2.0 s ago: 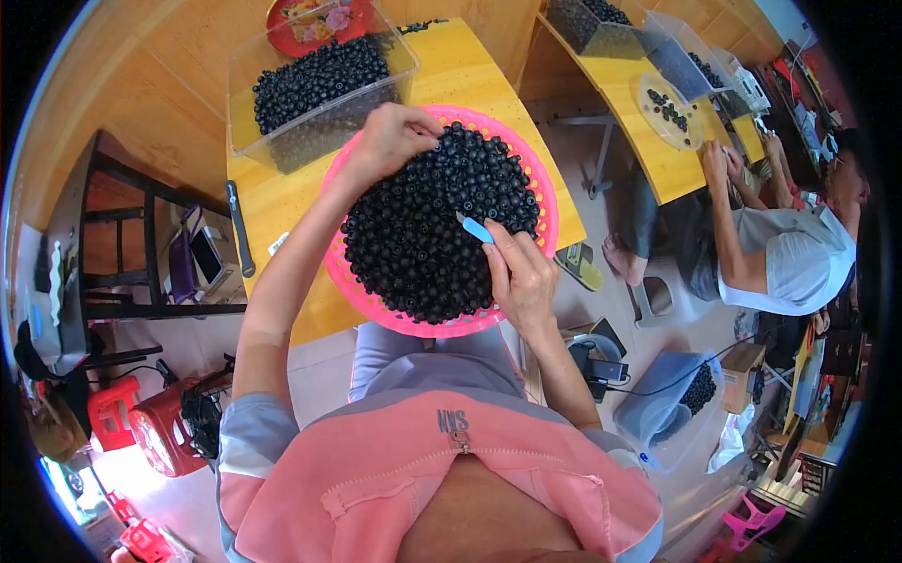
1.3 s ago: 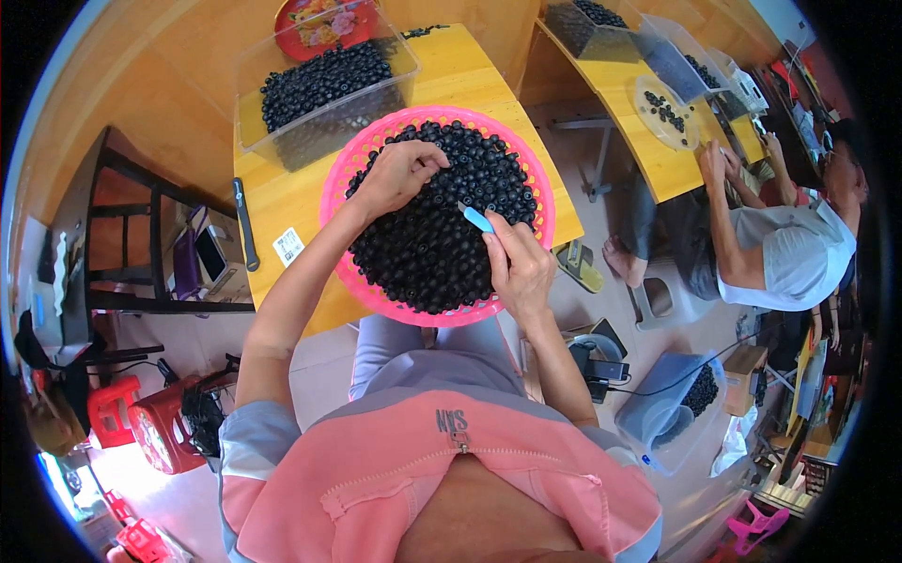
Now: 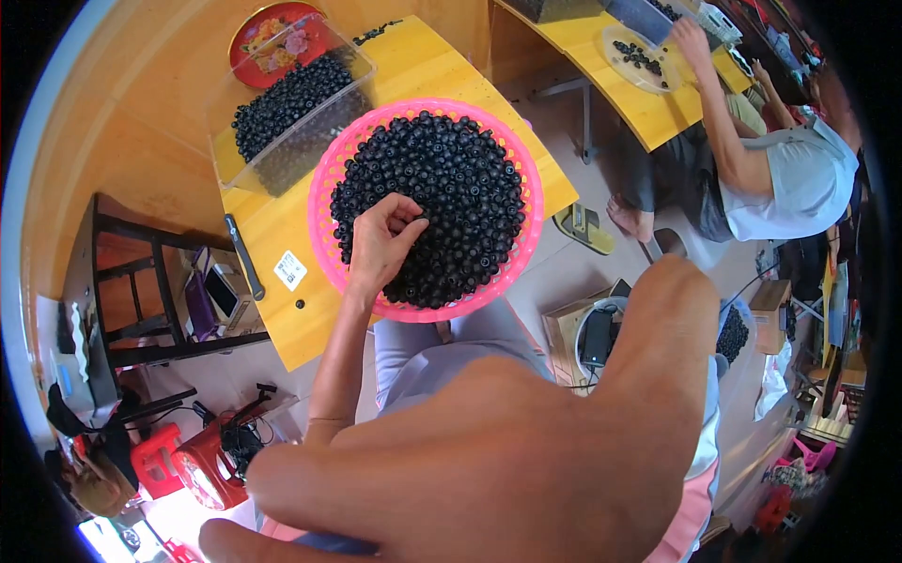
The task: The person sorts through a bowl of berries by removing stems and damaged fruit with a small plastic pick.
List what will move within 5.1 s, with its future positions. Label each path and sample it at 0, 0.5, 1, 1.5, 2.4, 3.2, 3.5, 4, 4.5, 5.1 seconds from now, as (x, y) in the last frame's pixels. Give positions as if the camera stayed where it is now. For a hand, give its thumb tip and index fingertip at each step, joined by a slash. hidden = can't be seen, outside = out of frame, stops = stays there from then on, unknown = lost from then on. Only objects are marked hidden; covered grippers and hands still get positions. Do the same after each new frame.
small blue craft knife: (432, 193) (411, 187) (387, 180) (448, 219) (444, 225) (444, 223) (445, 219) (468, 199) (466, 205) (466, 209)
dark round berry: (419, 215) (407, 216) (407, 207) (411, 206) (413, 216) (416, 211) (413, 209) (367, 213) (372, 160) hidden
left hand: (423, 223)/(417, 215) (406, 221)/(401, 215) (408, 215)/(402, 195) (410, 214)/(404, 195) (412, 224)/(405, 207) (413, 220)/(405, 205) (415, 217)/(404, 205) (363, 225)/(354, 213) (368, 171)/(359, 158) (408, 125)/(406, 111)
right hand: (310, 543)/(270, 531) outside/(274, 560) (421, 184)/(385, 184) (456, 228)/(449, 208) (456, 234)/(446, 213) (457, 232)/(446, 209) (457, 229)/(445, 205) (480, 210)/(471, 190) (479, 217)/(472, 199) (477, 220)/(474, 199)

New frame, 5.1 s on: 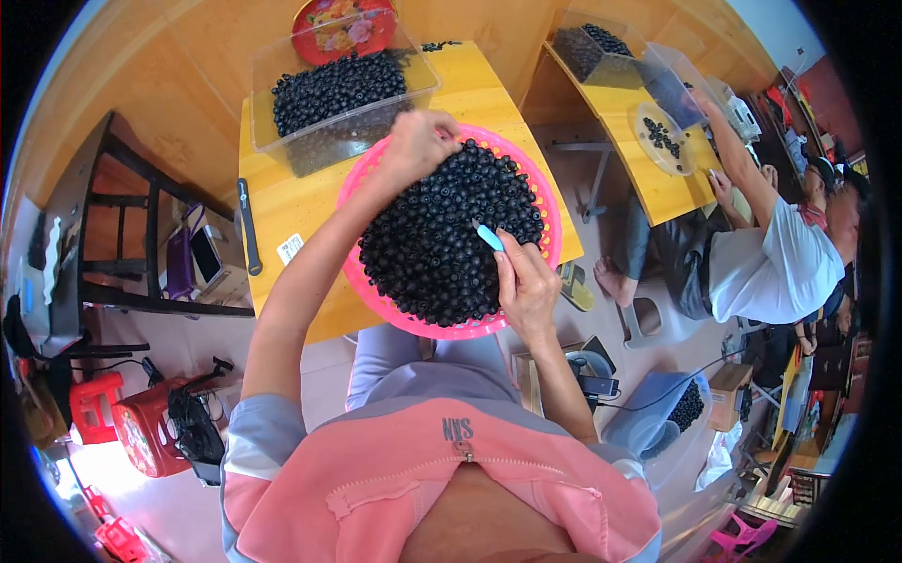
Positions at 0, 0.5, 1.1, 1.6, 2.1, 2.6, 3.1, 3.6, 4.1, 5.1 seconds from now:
small blue craft knife: (493, 241) (503, 238) (509, 240) (501, 246) (499, 248) (541, 244) (505, 243) stops
dark round berry: hidden (469, 170) (474, 211) (480, 223) (477, 227) (471, 235) (456, 209) (332, 68) hidden hidden
left hand: (453, 146)/(454, 133) (466, 177)/(472, 161) (466, 214)/(477, 195) (471, 223)/(479, 207) (464, 224)/(470, 215) (455, 233)/(457, 224) (444, 207)/(459, 195) (325, 65)/(328, 54) (446, 161)/(449, 152) (443, 210)/(447, 198)
right hand: (500, 254)/(502, 234) (508, 249)/(509, 229) (513, 252)/(513, 232) (507, 258)/(508, 235) (504, 260)/(505, 235) (545, 258)/(547, 234) (511, 256)/(513, 234) stops

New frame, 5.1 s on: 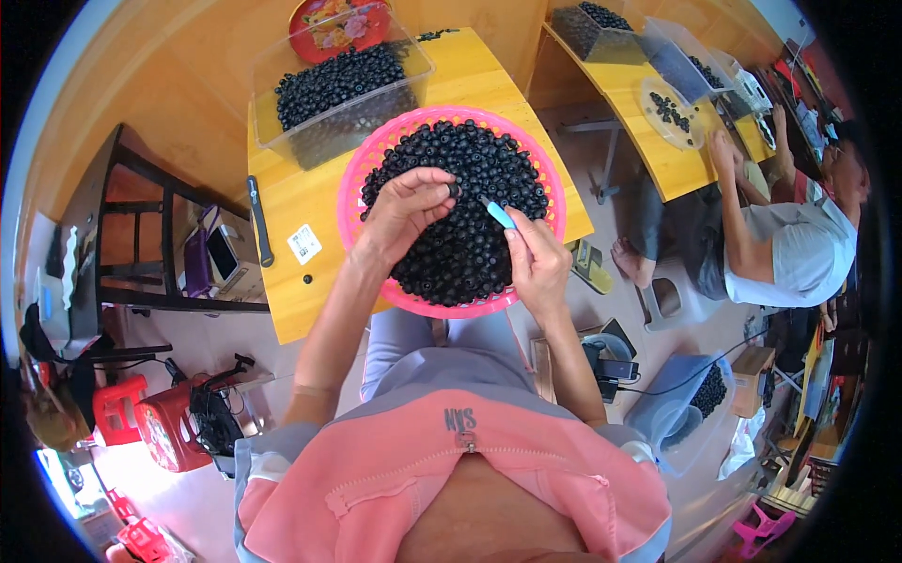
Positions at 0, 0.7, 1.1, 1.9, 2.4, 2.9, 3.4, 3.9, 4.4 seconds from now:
dark round berry: (454, 190) (470, 210) (473, 208) (452, 196) hidden hidden hidden hidden hidden
dark round berry: hidden hidden hidden hidden hidden hidden (460, 173) (467, 192) (474, 198)
left hand: (444, 190)/(447, 179) (458, 210)/(460, 199) (459, 211)/(460, 200) (438, 199)/(439, 187) (286, 70)/(275, 61) (440, 175)/(446, 168) (454, 181)/(458, 170) (455, 191)/(463, 181) (461, 197)/(467, 187)

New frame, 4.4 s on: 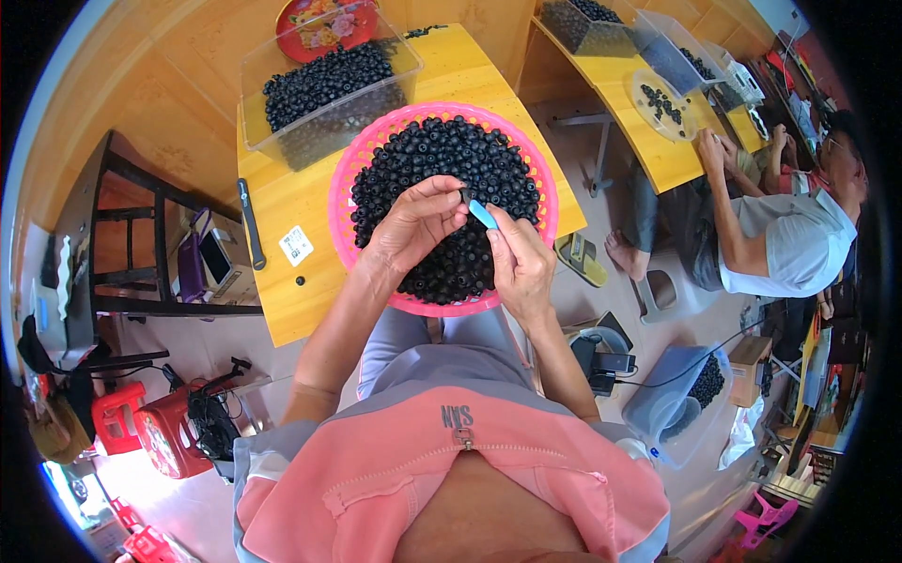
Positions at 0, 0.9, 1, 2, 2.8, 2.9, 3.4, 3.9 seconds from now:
small blue craft knife: (486, 218) (525, 211) (522, 210) (482, 213) (480, 210) (485, 209) (473, 219) (468, 224)
dark round berry: (465, 194) (438, 202) (435, 198) hidden hidden hidden hidden hidden
left hand: (452, 194)/(458, 184) (420, 200)/(433, 187) (418, 197)/(430, 184) (406, 173)/(407, 163) (420, 200)/(427, 186) (426, 203)/(433, 189) stops
right hand: (493, 233)/(493, 208) (532, 227)/(534, 202) (530, 227)/(532, 201) (490, 230)/(498, 208) (491, 227)/(496, 208) (497, 225)/(499, 207) (482, 229)/(479, 209) (479, 235)/(473, 214)

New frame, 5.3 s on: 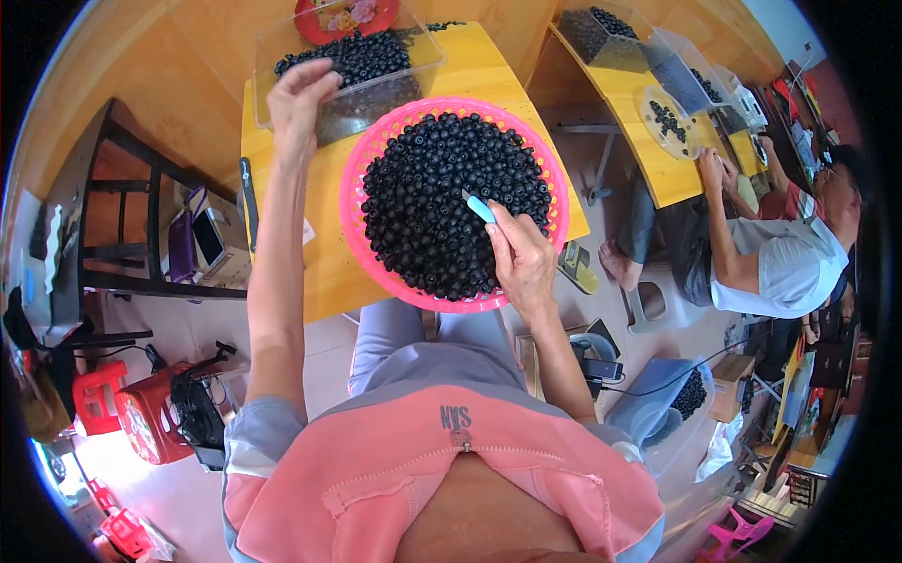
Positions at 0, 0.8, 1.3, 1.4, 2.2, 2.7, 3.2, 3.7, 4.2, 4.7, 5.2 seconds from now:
small blue craft knife: (483, 211) (517, 204) (508, 201) (507, 200) (517, 204) (538, 207) (518, 213) (495, 221) (493, 220) (491, 220) (498, 209)
dark round berry: hidden hidden hidden hidden hidden hidden (462, 175) (468, 191) (466, 192) (464, 193) (452, 191)
left hand: (341, 77)/(334, 66) (413, 183)/(415, 170) (412, 182)/(415, 172) (412, 182)/(415, 172) (415, 181)/(418, 172) (444, 189)/(444, 187) (451, 171)/(462, 166) (455, 191)/(461, 178) (454, 193)/(458, 181) (452, 194)/(455, 183) (438, 195)/(440, 186)
right hand: (494, 226)/(496, 206) (528, 204)/(490, 202) (512, 214)/(489, 211) (510, 215)/(489, 211) (515, 212)/(495, 195) (540, 207)/(527, 184) (521, 216)/(507, 202) (498, 228)/(493, 212) (496, 229)/(493, 212) (494, 228)/(492, 210) (502, 219)/(503, 204)

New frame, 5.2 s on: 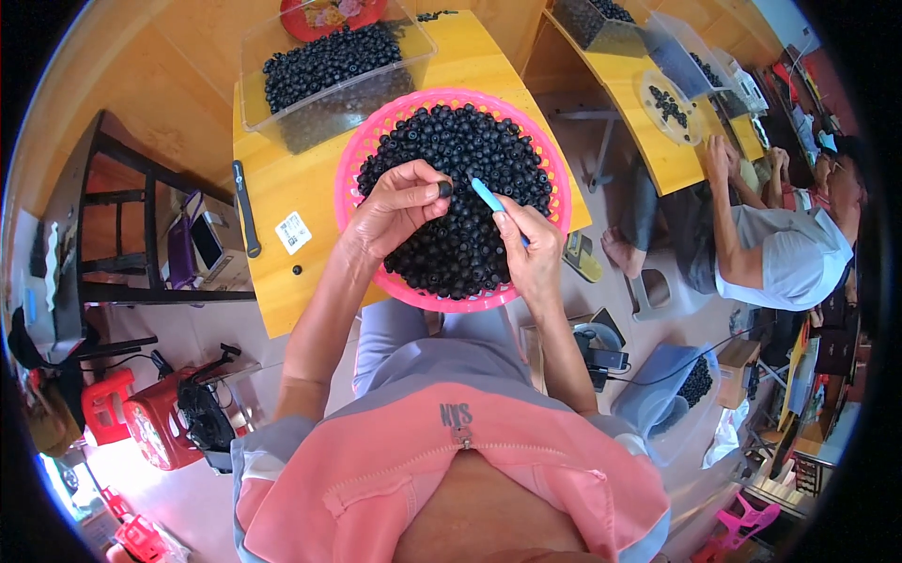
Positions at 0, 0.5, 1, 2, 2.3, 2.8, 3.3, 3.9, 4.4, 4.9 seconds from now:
small blue craft knife: (495, 204) (502, 206) (532, 197) (519, 199) (516, 199) (496, 208) (493, 212) (493, 212) (493, 211) (498, 201)
dark round berry: (445, 189) (425, 156) hidden hidden hidden hidden hidden hidden hidden hidden
dark round berry: hidden hidden hidden hidden (470, 186) (461, 169) (465, 177) (466, 183) (466, 182) (452, 183)
left hand: (431, 193)/(433, 183) (404, 150)/(408, 141) (447, 163)/(450, 149) (463, 206)/(468, 192) (466, 194)/(472, 181) (451, 167)/(465, 160) (453, 172)/(465, 166) (452, 180)/(462, 172) (454, 179)/(461, 172) (439, 179)/(445, 171)
right hand: (500, 214)/(499, 198) (506, 216)/(508, 197) (529, 214)/(529, 194) (519, 215)/(518, 197) (518, 214)/(517, 197) (501, 219)/(501, 200) stops

